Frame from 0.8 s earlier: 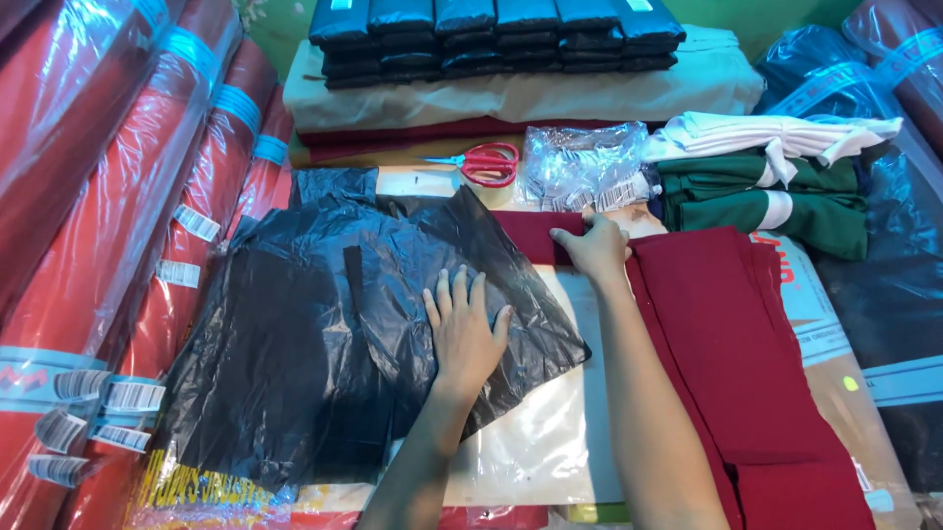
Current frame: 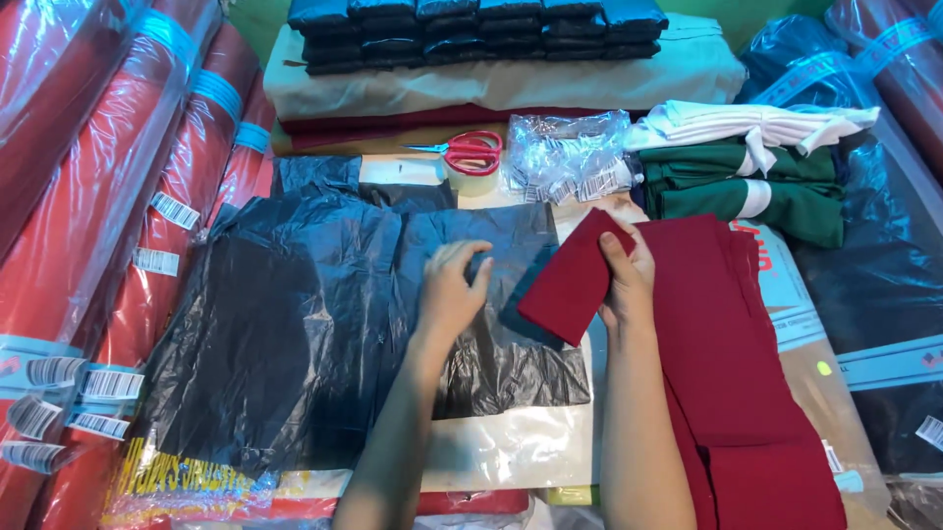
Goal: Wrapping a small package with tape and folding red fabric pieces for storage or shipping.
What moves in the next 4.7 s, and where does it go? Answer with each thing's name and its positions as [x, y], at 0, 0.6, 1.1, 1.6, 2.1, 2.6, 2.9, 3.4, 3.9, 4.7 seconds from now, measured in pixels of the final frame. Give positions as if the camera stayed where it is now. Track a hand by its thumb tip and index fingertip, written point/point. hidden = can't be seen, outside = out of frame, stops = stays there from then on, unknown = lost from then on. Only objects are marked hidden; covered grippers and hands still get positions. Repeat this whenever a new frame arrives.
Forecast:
small folded red fabric: [578, 277] [521, 299] [499, 295] [503, 298] [505, 299] [510, 295] [515, 298] [535, 297] stops
black plastic wrapping sheet: [489, 309] [496, 309] [501, 306] [501, 306] [504, 307] [521, 305] stops
left hand: [487, 263]/[492, 248] [479, 267]/[485, 254] [432, 270]/[409, 250] [424, 270]/[413, 261] [416, 255]/[415, 256] [460, 260]/[469, 255] [492, 282]/[498, 257] [509, 296]/[510, 263] [514, 308]/[515, 261] [517, 308]/[515, 262]
right hand: [605, 233]/[615, 219] [532, 258]/[538, 246] [494, 258]/[520, 217] [476, 294]/[482, 255] [477, 294]/[485, 256] [485, 285]/[493, 250] [513, 282]/[499, 247] [549, 272]/[542, 251] [538, 273]/[535, 264] [551, 271]/[537, 213]

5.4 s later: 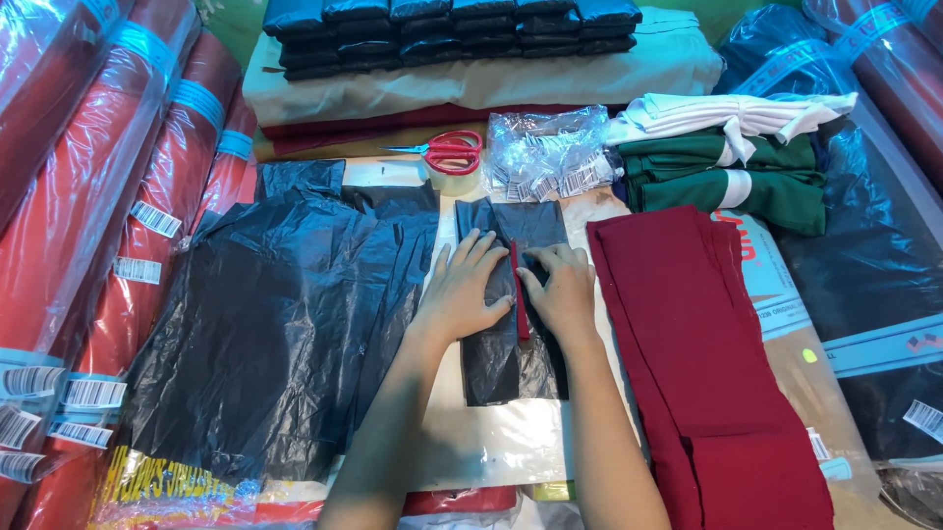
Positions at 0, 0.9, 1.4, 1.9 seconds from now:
right hand: [522, 272]/[526, 256] [500, 221]/[502, 227] [493, 222]/[508, 212] [515, 215]/[520, 179]

